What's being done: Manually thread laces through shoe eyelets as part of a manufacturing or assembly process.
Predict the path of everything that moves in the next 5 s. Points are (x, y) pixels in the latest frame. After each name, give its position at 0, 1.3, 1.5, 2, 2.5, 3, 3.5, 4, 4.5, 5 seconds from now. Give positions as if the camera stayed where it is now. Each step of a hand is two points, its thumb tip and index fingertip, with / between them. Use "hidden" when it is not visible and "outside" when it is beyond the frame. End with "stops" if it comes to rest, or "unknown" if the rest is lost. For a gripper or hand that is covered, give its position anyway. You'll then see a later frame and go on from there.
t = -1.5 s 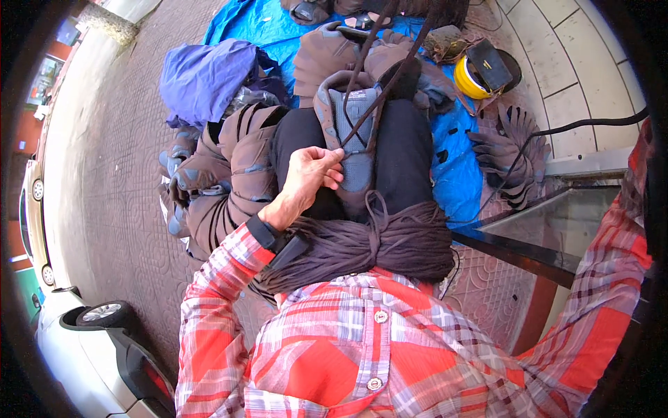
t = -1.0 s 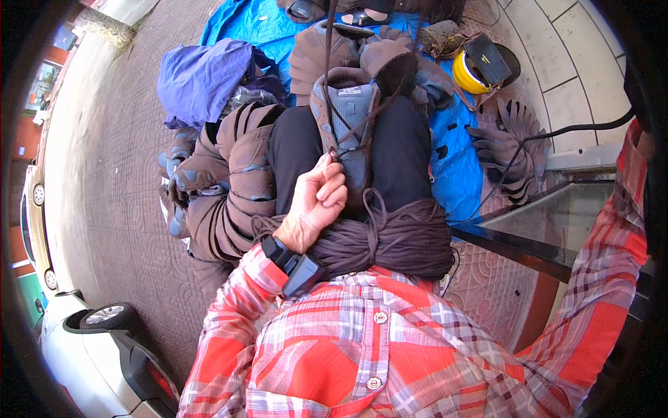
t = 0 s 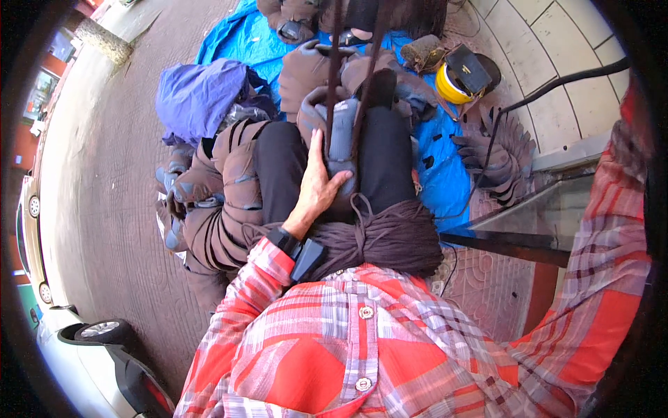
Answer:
dark brown shoelace: (344, 152) (340, 156) (347, 160) (347, 156) (332, 156) (335, 155) (325, 143) (312, 171) (325, 166) (326, 162)
left hand: (347, 174)/(318, 131) (332, 144)/(336, 141) (339, 150)/(343, 151) (344, 146)/(347, 149) (326, 126)/(327, 117) (306, 147)/(308, 153) (74, 135)/(79, 121) (295, 147)/(299, 142) (313, 152)/(310, 152) (315, 149)/(313, 156)
right hand: (595, 46)/(595, 52) (362, 137)/(360, 134) (363, 151)/(364, 152) (364, 160)/(363, 155) (361, 160)/(367, 155) (371, 164)/(379, 159) (354, 134)/(350, 130) (320, 178)/(316, 166) (333, 148)/(326, 135) (324, 142)/(319, 139)

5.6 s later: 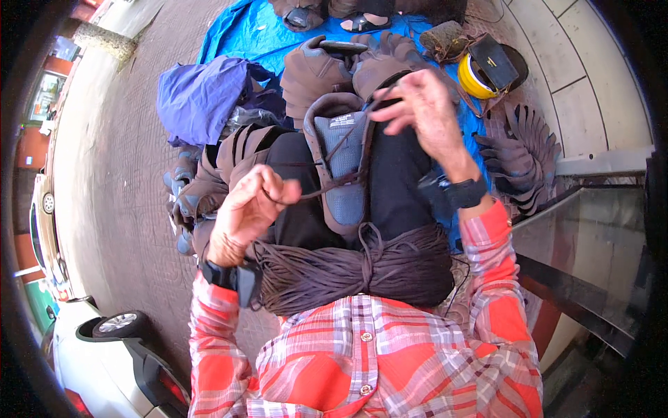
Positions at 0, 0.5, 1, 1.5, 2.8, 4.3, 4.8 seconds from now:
dark brown shoelace: (339, 180) (338, 169) (348, 165) (358, 167) (339, 170) (345, 178) (344, 179)
left hand: (274, 177)/(289, 177) (283, 187)/(297, 179) (316, 176)/(311, 169) (347, 156)/(345, 143) (249, 134)/(257, 133) (330, 128)/(348, 118) (332, 125)/(345, 120)
right hand: (402, 84)/(397, 89) (484, 82)/(473, 74) (552, 133)/(550, 131) (375, 156)/(377, 153) (385, 196)/(392, 182) (358, 147)/(358, 142) (360, 147)/(354, 126)

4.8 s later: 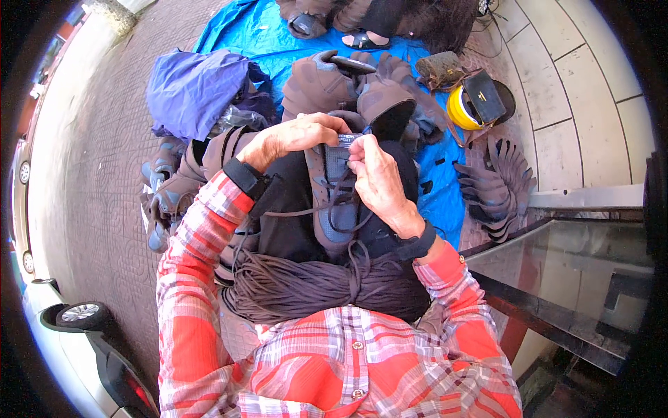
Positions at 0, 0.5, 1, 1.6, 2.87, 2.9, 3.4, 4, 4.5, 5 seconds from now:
dark brown shoelace: (338, 196) (321, 204) (327, 193) (337, 188) (276, 206) (271, 208) (325, 198) (326, 194) (328, 191) (335, 180)
left hand: (333, 142)/(344, 138) (338, 111)/(341, 115) (281, 166)/(283, 162) (284, 166)/(292, 156) (189, 182)/(192, 173) (199, 182)/(201, 175) (294, 164)/(296, 165) (309, 164)/(302, 161) (312, 160)/(307, 165) (292, 176)/(296, 171)
right hand: (357, 167)/(355, 147) (321, 182)/(324, 177) (348, 185)/(344, 175) (352, 164)/(356, 161) (290, 212)/(302, 209) (285, 224)/(299, 219) (303, 253)/(283, 231) (334, 162)/(333, 157) (326, 160)/(327, 154) (374, 120)/(379, 120)

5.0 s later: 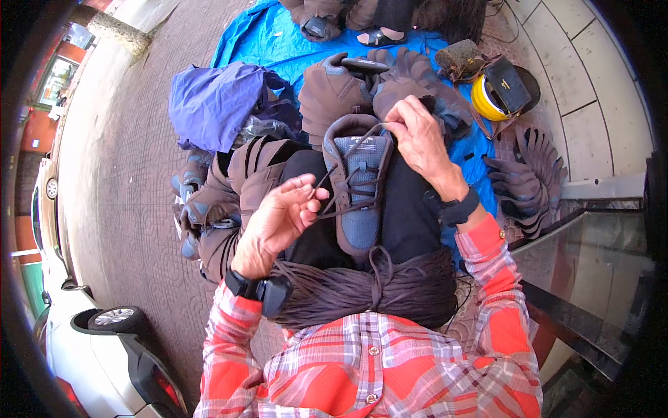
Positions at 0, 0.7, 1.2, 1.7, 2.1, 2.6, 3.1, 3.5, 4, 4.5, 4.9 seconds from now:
dark brown shoelace: (353, 186) (350, 181) (353, 187) (304, 219) (313, 236) (352, 200) (352, 210) (353, 203) (349, 211) (358, 192) (359, 198)
stack of brown shoe uppers: (403, 99) (403, 99) (403, 99) (403, 99) (403, 99) (403, 99) (408, 116) (408, 113) (407, 134) (413, 121) (411, 104)
left hand: (309, 185)/(313, 180) (319, 178)/(320, 157) (323, 224)/(320, 220) (149, 250)/(153, 250) (139, 234)/(139, 230) (287, 185)/(292, 180) (297, 213)/(301, 211) (299, 210)/(303, 208) (296, 219)/(299, 218) (330, 201)/(328, 195) (335, 204)/(334, 199)
right hand: (388, 122)/(393, 120) (456, 82)/(453, 80) (424, 165)/(420, 159) (329, 223)/(325, 212) (322, 246)/(323, 235) (389, 124)/(385, 102) (423, 151)/(421, 91) (440, 106)/(416, 87) (434, 158)/(416, 125) (434, 155)/(433, 111) (411, 170)/(407, 143)

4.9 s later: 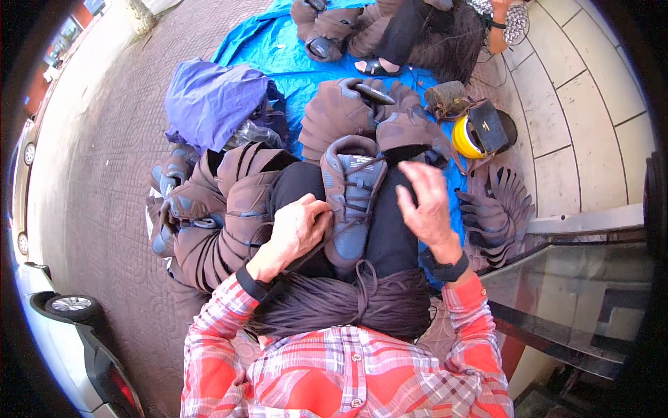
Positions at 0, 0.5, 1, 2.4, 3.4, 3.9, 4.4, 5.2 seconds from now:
dark brown shoelace: (352, 211) (344, 217) (343, 215) (345, 207) (366, 207) (363, 203) (364, 199) (354, 198)
left hand: (328, 214)/(328, 210) (329, 213)/(326, 210) (325, 210)/(320, 210) (336, 219)/(337, 206) (363, 220)/(360, 201) (358, 216)/(360, 197) (357, 199)/(355, 190) (214, 174)/(214, 173)
right hand: (403, 191)/(404, 167) (356, 217)/(347, 204) (351, 200)/(339, 201) (551, 200)/(547, 194) (374, 202)/(380, 200) (371, 198)/(375, 199) (377, 202)/(378, 189) (396, 254)/(404, 236)

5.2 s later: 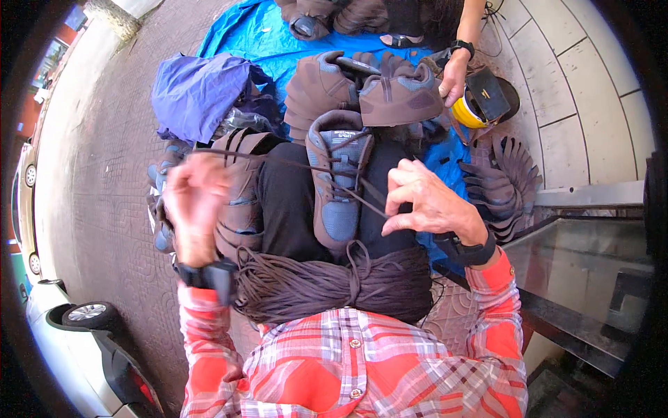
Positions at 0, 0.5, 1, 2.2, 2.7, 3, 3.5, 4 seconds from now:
dark brown shoelace: (336, 178) (327, 172) (333, 189) (332, 187) (330, 187) (330, 187) (338, 188) (336, 162)
left hand: (191, 168)/(190, 167) (67, 168)/(73, 153) (310, 175)/(312, 170) (316, 169)/(312, 159) (313, 174)/(311, 168) (316, 172)/(311, 167) (319, 169)/(312, 178) (338, 196)/(326, 186)
right hand: (388, 236)/(397, 215) (343, 182)/(342, 169) (345, 169)/(344, 166) (337, 166)/(327, 157) (339, 171)/(326, 162) (340, 171)/(326, 159) (337, 160)/(332, 167) (356, 132)/(355, 120)

